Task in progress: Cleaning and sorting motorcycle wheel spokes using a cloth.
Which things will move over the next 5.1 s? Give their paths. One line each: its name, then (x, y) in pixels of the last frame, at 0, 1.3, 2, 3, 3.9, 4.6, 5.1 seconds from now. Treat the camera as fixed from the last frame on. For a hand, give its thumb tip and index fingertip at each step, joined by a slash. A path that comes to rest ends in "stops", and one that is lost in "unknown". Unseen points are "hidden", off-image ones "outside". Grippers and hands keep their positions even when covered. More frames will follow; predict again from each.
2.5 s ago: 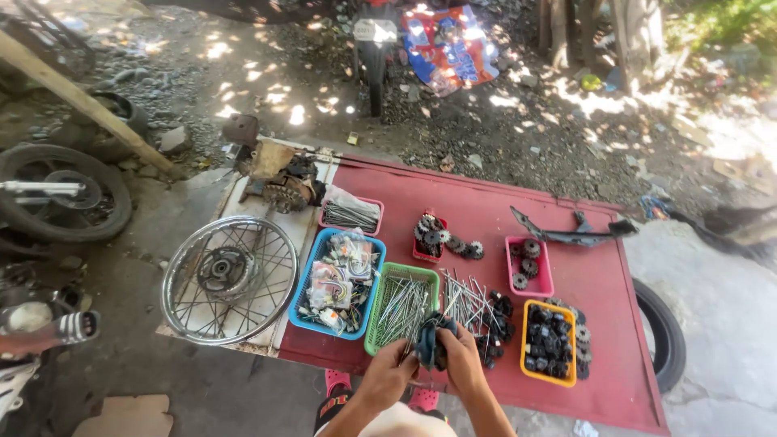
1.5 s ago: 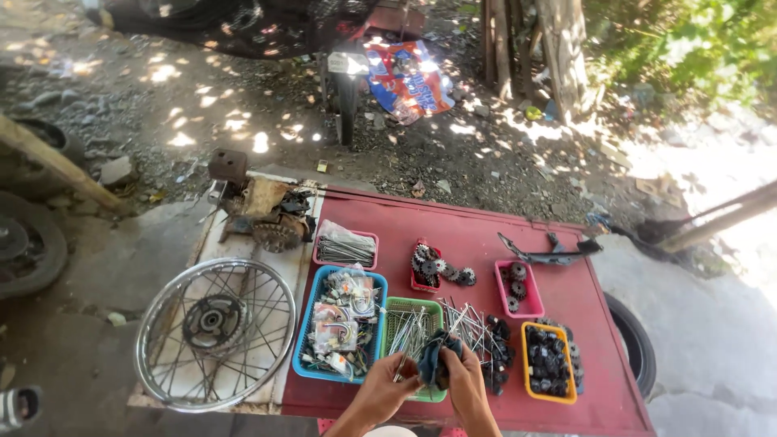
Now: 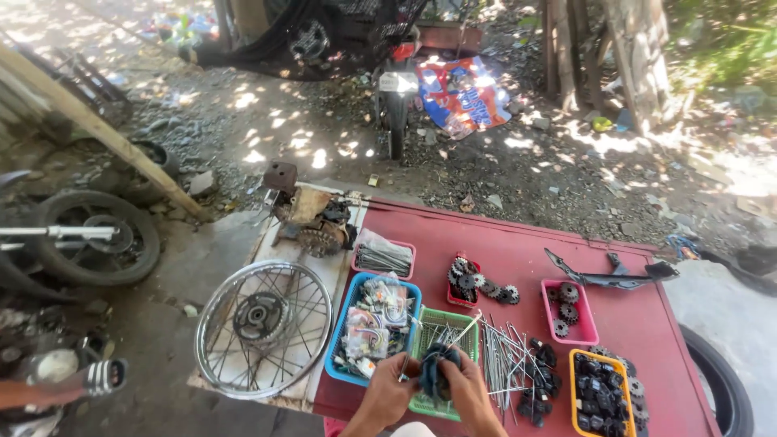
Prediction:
dark blue-grey cloth: (437, 369) (507, 395) (492, 393) (498, 359) (518, 389) (493, 358) (518, 380)
metal wheel spoke: (456, 339) (526, 372) (504, 365) (451, 359) hidden hidden (473, 400)
left hand: (423, 386)/(426, 377) (499, 420)/(497, 421) (488, 410)/(482, 406) (444, 398)/(446, 401) (492, 429)/(490, 428) (453, 400)/(452, 400) (462, 412)/(460, 412)
right hand: (441, 360)/(430, 354) (522, 379)/(512, 366) (500, 385)/(485, 371) (515, 350)/(505, 334) (525, 378)/(521, 385) (506, 354)/(495, 347) (532, 375)/(523, 360)

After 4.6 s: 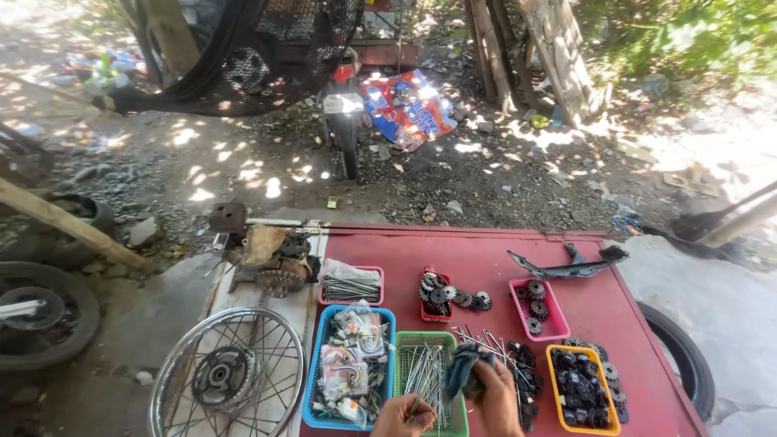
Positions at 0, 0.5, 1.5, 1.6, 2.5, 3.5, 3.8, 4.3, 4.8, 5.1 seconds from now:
dark blue-grey cloth: (464, 369) (490, 387) (468, 412) (467, 399) (466, 403) (477, 401) (465, 399) (437, 403) (509, 361) (500, 407)
metal wheel spoke: hidden (451, 415) (477, 359) (476, 355) (482, 372) (458, 370) (452, 370) (433, 366) (484, 402) (527, 366)
left hand: (432, 419)/(431, 420) (443, 430)/(440, 430) (463, 424)/(464, 411) (464, 420)/(461, 415) (460, 418)/(458, 421) (461, 409)/(469, 426) (451, 400)/(458, 415) (438, 410)/(446, 400) (474, 428)/(479, 431) (502, 426)/(503, 425)
right hand: (476, 362)/(464, 357) (503, 379)/(493, 365) (473, 399)/(457, 393) (471, 382)/(457, 374) (477, 397)/(471, 383) (477, 391)/(467, 383) (464, 383)/(460, 384) (448, 388)/(436, 388) (524, 349)/(508, 359) (513, 391)/(498, 399)

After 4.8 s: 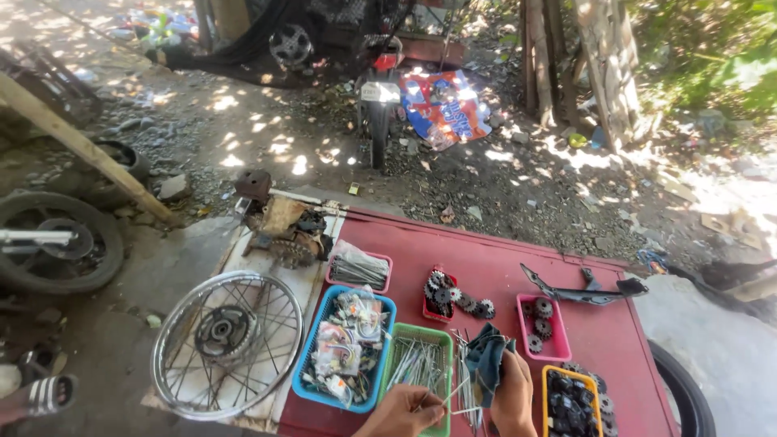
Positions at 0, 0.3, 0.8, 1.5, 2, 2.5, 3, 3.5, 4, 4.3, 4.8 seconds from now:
dark blue-grey cloth: (487, 359) (469, 402) (498, 373) (468, 389) (428, 382) (514, 371) (488, 392) (431, 390) (462, 393) (437, 410) (496, 398)
metal wheel spoke: (453, 393) (503, 367) (468, 420) (461, 379) (456, 347) (492, 408) (472, 378) (452, 349) (473, 360) (485, 367) (508, 379)
metal wheel spoke: hidden hidden hidden hidden (426, 331) (473, 395) (449, 367) (428, 340) hidden hidden hidden
left hand: (438, 415)/(442, 419) (466, 419)/(467, 418) (463, 428)/(466, 426) (425, 412)/(425, 418) (430, 387)/(442, 366) (483, 425)/(486, 423) (470, 423)/(472, 424) (433, 393)/(436, 387) (426, 424)/(421, 419) (420, 418)/(431, 412) (476, 425)/(465, 420)
right hand: (504, 351)/(486, 357) (485, 390)/(468, 394) (500, 374)/(494, 364) (487, 384)/(478, 378) (439, 381)/(427, 361) (523, 354)/(512, 351) (492, 375)/(475, 359) (444, 384)/(430, 371) (476, 379)/(466, 374) (447, 403)/(436, 383) (512, 389)/(502, 372)

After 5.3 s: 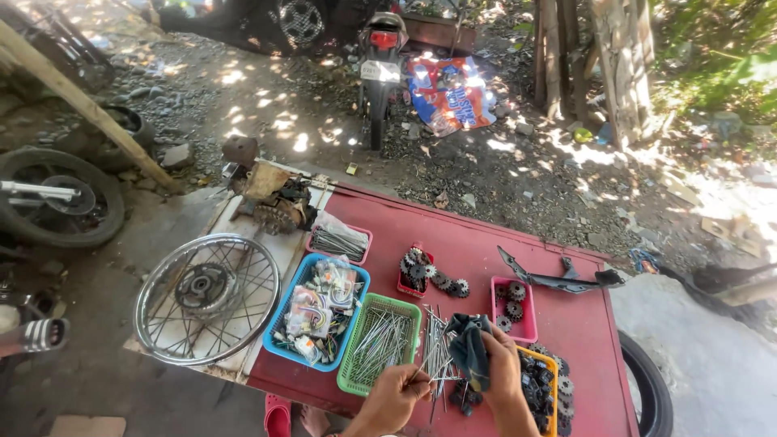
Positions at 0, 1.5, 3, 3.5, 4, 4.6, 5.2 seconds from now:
dark blue-grey cloth: (469, 347) (403, 352) (460, 328) (392, 367) (398, 348) (473, 336) (455, 332)
metal wheel spoke: (425, 362) hidden (433, 380) (430, 326) (426, 307) (447, 382) (433, 386)
left hand: (428, 390)/(430, 393) (369, 332)/(373, 337) (407, 383)/(413, 387) (372, 371)/(366, 370) (380, 364)/(368, 363) (427, 396)/(433, 400) (404, 377)/(407, 383)
right hand: (481, 331)/(472, 324) (410, 338)/(420, 326) (474, 313)/(464, 307) (407, 360)/(399, 351) (411, 340)/(402, 332) (483, 319)/(475, 319) (467, 321)/(457, 318)

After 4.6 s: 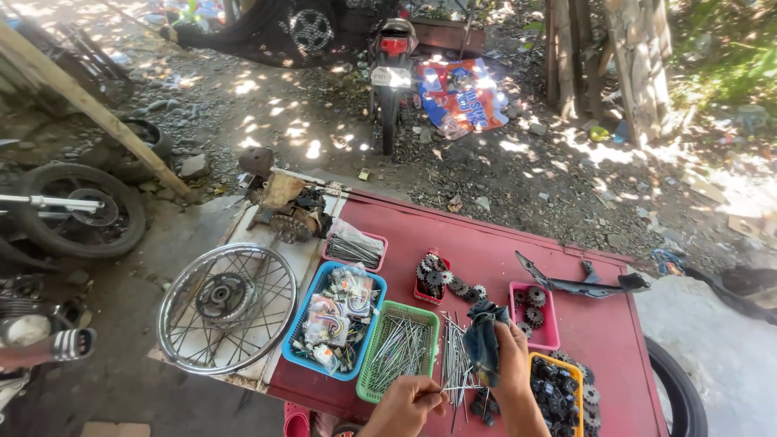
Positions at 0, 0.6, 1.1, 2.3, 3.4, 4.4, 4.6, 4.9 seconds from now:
dark blue-grey cloth: (483, 340) (465, 336) (421, 365) (431, 350) (444, 393) (491, 413) (484, 395) (479, 382)
metal wheel spoke: (456, 387) (444, 390) (451, 325) (455, 292) hidden hidden hidden hidden
left hand: (437, 401)/(442, 405) (414, 381)/(417, 387) (393, 371)/(397, 369) (424, 357)/(428, 351) (384, 383)/(372, 358) (477, 424)/(471, 417) (476, 395)/(467, 401) (454, 379)/(438, 375)
right hand: (493, 323)/(485, 323) (476, 325)/(467, 322) (432, 355)/(428, 339) (439, 342)/(427, 342) (449, 381)/(449, 386) (491, 403)/(486, 396) (479, 380)/(479, 380) (477, 365)/(476, 366)

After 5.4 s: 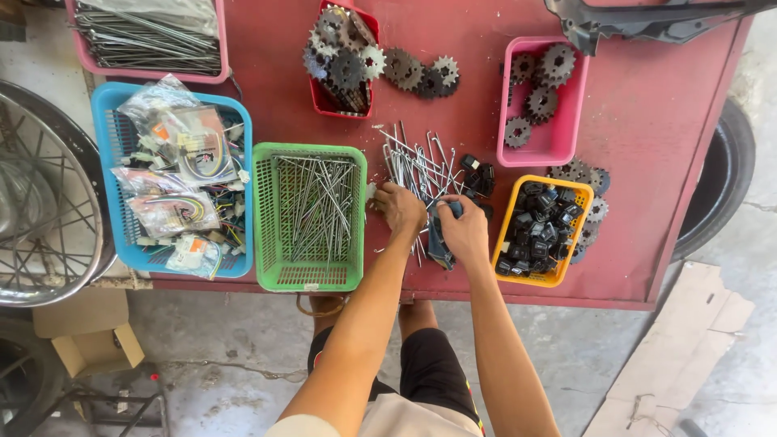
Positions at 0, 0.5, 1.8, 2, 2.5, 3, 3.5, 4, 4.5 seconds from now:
dark blue-grey cloth: (441, 233) (445, 238) (473, 426) outside outside outside outside outside outside
bundle of metal spokes: (404, 177) (403, 191) outside outside hidden hidden hidden hidden hidden
metal wheel spoke: hidden hidden (424, 352) outside outside hidden hidden hidden hidden
left hand: (408, 201)/(395, 189) (404, 188)/(401, 188) (344, 207)/(353, 202) (259, 227)/(267, 226) outside outside outside outside outside
right hand: (441, 206)/(440, 201) (444, 211)/(444, 206) (445, 412)/(451, 398) outside outside outside outside outside outside

